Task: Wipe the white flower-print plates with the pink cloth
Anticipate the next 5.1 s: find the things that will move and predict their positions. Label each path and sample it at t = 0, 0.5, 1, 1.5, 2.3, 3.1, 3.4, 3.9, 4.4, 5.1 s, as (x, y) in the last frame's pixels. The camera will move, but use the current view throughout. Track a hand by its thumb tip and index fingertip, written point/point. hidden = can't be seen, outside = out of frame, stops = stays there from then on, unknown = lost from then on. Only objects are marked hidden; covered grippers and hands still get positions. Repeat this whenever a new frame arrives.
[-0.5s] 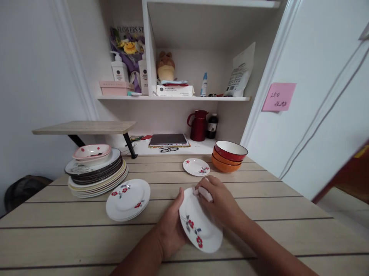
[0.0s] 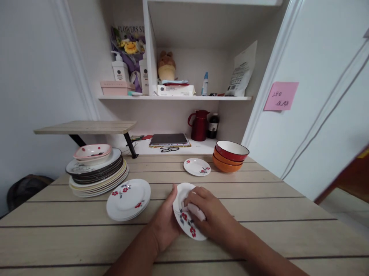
white flower-print plate: (191, 212) (196, 215) (197, 213) (192, 210) (189, 204) (189, 204) (188, 205) (186, 203) (180, 200) (181, 201)
pink cloth: (195, 211) (200, 200) (203, 195) (194, 199) (195, 196) (194, 202) (192, 202) (190, 200) (191, 194) (174, 179)
left hand: (180, 186)/(198, 192) (181, 187)/(200, 192) (183, 187)/(201, 192) (179, 184)/(196, 189) (178, 183)/(194, 187) (176, 183)/(194, 188) (175, 183)/(193, 190) (174, 183)/(190, 188) (167, 182)/(183, 181) (168, 182)/(181, 179)
right hand: (195, 212)/(186, 211) (202, 203)/(194, 201) (203, 199)/(196, 196) (196, 203)/(187, 199) (194, 199)/(190, 196) (193, 209)/(187, 207) (192, 210)/(187, 207) (190, 204)/(183, 199) (190, 202)/(183, 193) (180, 185)/(174, 179)

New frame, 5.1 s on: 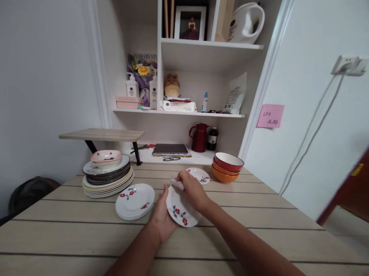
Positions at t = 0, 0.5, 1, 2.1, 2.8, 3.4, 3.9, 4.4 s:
white flower-print plate: (183, 205) (175, 199) (180, 200) (185, 210) (182, 203) (178, 200) (186, 205) (184, 207)
pink cloth: (177, 185) (176, 194) (188, 192) (179, 198) (179, 215) (185, 206) (188, 197) (180, 210)
left hand: (172, 187)/(184, 185) (163, 184)/(177, 182) (168, 184)/(183, 183) (177, 187)/(189, 189) (173, 186)/(187, 191) (169, 184)/(183, 186) (177, 187)/(188, 186) (176, 187)/(188, 189)
right hand: (183, 191)/(177, 185) (185, 206)/(172, 197) (193, 201)/(182, 198) (187, 200)/(175, 196) (185, 212)/(169, 203) (190, 208)/(179, 194) (193, 197)/(184, 184) (183, 204)/(174, 187)

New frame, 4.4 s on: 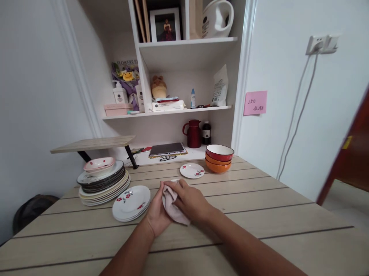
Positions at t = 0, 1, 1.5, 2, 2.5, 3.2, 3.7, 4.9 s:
pink cloth: (174, 205) (182, 189) (172, 190) (179, 194) (184, 188) (186, 188) (175, 192) (179, 208)
right hand: (176, 199)/(166, 185) (186, 189)/(178, 185) (172, 205)/(168, 190) (186, 206)/(179, 201) (191, 196)/(183, 190) (193, 196)/(186, 189) (183, 202)/(174, 192) (185, 214)/(177, 207)

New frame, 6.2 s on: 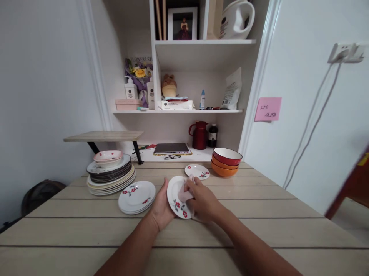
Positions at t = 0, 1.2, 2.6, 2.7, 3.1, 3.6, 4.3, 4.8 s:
white flower-print plate: (182, 197) (186, 205) (186, 204) (187, 208) (180, 196) (186, 202) (183, 204) (173, 191)
pink cloth: (186, 192) (181, 190) (174, 199) (179, 191) (184, 198) (184, 188) (175, 194) (178, 205)
left hand: (172, 179)/(187, 180) (176, 181)/(191, 183) (173, 181)/(187, 185) (176, 182)/(190, 186) (169, 178)/(185, 179) (175, 180)/(191, 182) (174, 180)/(188, 184) (162, 176)/(177, 176)
right hand: (192, 203)/(186, 193) (186, 193)/(180, 190) (182, 206)/(175, 202) (185, 199)/(179, 194) (191, 206)/(185, 199) (190, 195)/(185, 188) (182, 203)/(175, 195) (184, 214)/(179, 207)

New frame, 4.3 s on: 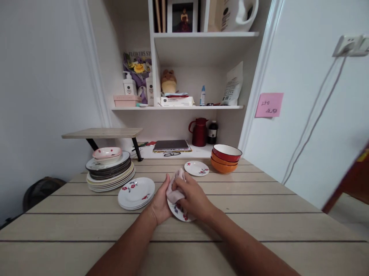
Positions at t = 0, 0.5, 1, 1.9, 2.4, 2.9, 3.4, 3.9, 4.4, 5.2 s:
white flower-print plate: (182, 199) (173, 187) (180, 192) (176, 190) (184, 201) (176, 194) (177, 192) (182, 200) (178, 194) (181, 198)
pink cloth: (175, 190) (177, 201) (184, 185) (186, 190) (178, 187) (173, 200) (185, 189) (176, 191) (170, 205) (171, 206)
left hand: (173, 176)/(187, 180) (161, 173)/(176, 172) (169, 175)/(184, 175) (164, 173)/(178, 174) (174, 177)/(189, 181) (167, 174)/(180, 174) (165, 174)/(178, 171) (172, 177)/(187, 180) (166, 174)/(181, 176) (170, 175)/(185, 178)
right hand: (182, 199)/(174, 191) (184, 209)/(178, 202) (190, 193)/(184, 186) (192, 196)/(187, 190) (184, 194)/(177, 187) (180, 207)/(174, 201) (189, 195)/(185, 189) (182, 199)/(175, 192) (174, 212)/(170, 205) (176, 211)/(171, 206)

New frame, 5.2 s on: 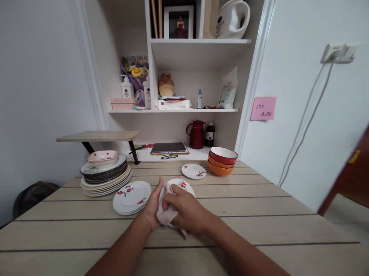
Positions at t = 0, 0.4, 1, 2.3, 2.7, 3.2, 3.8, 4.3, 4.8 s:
white flower-print plate: (177, 202) (181, 205) (182, 207) (185, 208) (177, 192) (184, 200) (183, 196) (177, 193) (187, 207)
pink cloth: (167, 211) (187, 199) (188, 199) (209, 207) (203, 172) (183, 189) (188, 189) (185, 201) (188, 216)
left hand: (166, 179)/(181, 182) (171, 181)/(185, 182) (179, 193)/(185, 187) (177, 197)/(192, 199) (176, 195)/(180, 182) (180, 196)/(186, 189) (175, 185)/(185, 182) (172, 184)/(180, 181) (182, 191)/(190, 197)
right hand: (172, 216)/(167, 210) (188, 200)/(178, 181) (188, 203)/(178, 176) (194, 202)/(188, 190) (201, 169)/(205, 163) (186, 189)/(180, 178) (194, 187)/(182, 170) (184, 192)/(175, 183) (189, 187)/(182, 182)

